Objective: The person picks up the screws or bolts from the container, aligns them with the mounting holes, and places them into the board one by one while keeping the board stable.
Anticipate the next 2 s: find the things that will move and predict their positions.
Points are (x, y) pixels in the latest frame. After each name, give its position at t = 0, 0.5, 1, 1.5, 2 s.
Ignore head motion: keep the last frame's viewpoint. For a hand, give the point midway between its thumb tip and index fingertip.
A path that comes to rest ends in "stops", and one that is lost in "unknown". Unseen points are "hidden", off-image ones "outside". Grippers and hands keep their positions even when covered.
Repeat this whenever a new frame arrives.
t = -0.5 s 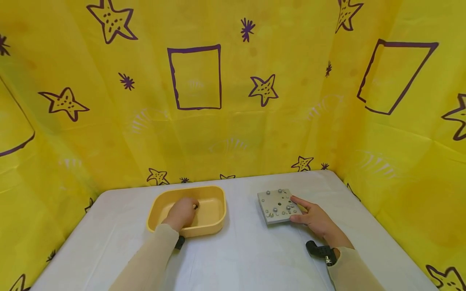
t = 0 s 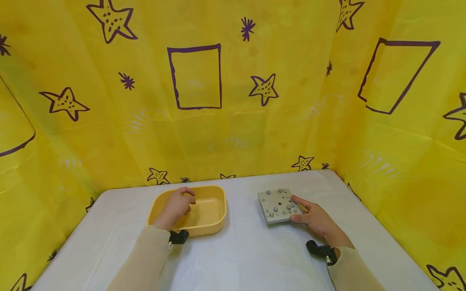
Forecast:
small metal bolt: (193, 203) (223, 190) (258, 184) (280, 191) hidden
left hand: (191, 199) (222, 187) (262, 186) (278, 193) (280, 193)

